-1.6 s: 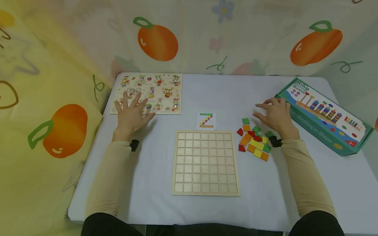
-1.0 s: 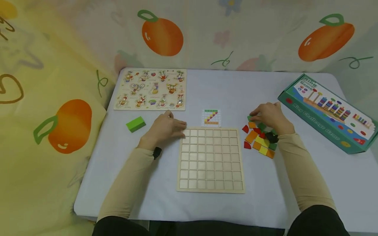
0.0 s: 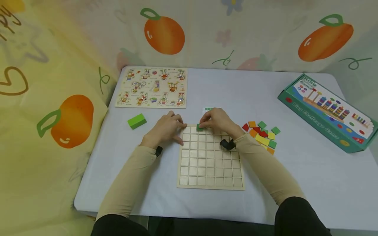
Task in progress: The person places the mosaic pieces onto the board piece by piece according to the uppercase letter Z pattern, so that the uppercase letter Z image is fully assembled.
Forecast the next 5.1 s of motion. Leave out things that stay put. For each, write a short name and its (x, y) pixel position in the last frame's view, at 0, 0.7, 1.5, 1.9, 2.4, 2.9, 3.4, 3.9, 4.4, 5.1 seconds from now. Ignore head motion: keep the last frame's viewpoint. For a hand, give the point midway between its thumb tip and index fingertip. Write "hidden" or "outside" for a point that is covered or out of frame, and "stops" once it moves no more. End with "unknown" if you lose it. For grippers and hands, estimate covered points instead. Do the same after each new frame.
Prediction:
green square tile: (262, 125) (262, 125) (262, 125) (260, 124) (253, 122) (220, 125) (202, 130) stops
right hand: (197, 126) (191, 127) (257, 123) (258, 125) (251, 121) (218, 124) (198, 129) (198, 129) (221, 124) (265, 126)

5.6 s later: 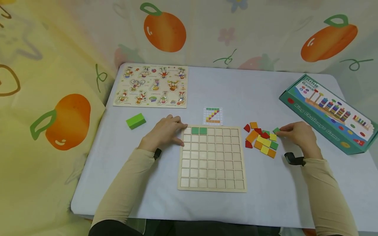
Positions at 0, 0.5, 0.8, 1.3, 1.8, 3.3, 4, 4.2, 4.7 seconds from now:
green square tile: (276, 131) (269, 126) (254, 124) (228, 128) (212, 131) stops
right hand: (274, 132) (268, 125) (252, 122) (226, 126) (209, 129) (255, 126) (262, 132) (261, 134) (261, 131)

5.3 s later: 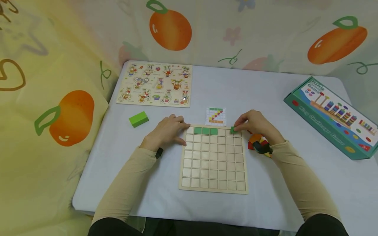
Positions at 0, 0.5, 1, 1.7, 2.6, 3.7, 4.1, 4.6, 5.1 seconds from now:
green square tile: (233, 130) (222, 132) stops
green square tile: (277, 148) (277, 148) (277, 148) (277, 148) (277, 147) (230, 132) stops
right hand: (230, 129) (218, 131) (223, 129) (261, 139) (274, 148) (226, 131) (225, 132) (240, 129) (251, 128)

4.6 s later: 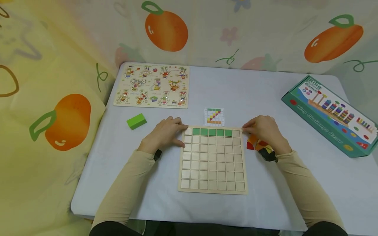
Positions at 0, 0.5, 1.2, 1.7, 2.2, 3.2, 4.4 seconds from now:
red quarter-circle tile: (249, 130) (249, 130) (248, 129) (246, 129) (230, 140) stops
right hand: (238, 129) (249, 128) (244, 129) (241, 128) (229, 139) (239, 131) (269, 139)

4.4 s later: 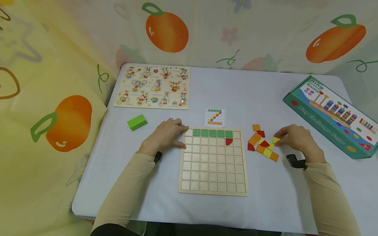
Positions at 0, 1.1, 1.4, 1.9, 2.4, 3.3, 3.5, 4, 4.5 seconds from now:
yellow square tile: (276, 140) (227, 138) (222, 141) stops
red quarter-circle tile: (265, 144) (265, 144) (265, 144) (265, 144) (265, 144) (265, 144) (265, 144) (263, 145) (249, 143)
right hand: (270, 140) (222, 137) (217, 140) (223, 138) (245, 139) (263, 141) (262, 143) (260, 146) (245, 141)

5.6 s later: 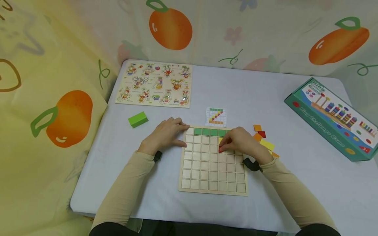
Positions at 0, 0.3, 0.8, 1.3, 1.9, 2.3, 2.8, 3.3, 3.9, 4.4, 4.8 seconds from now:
yellow square tile: (270, 146) (270, 146) hidden hidden (269, 146) (267, 144) (237, 144) (216, 146) stops
right hand: (217, 148) (221, 146) (240, 141) (254, 143) (266, 146) (265, 144) (235, 144) (213, 145) (210, 147) (225, 140) (242, 137)

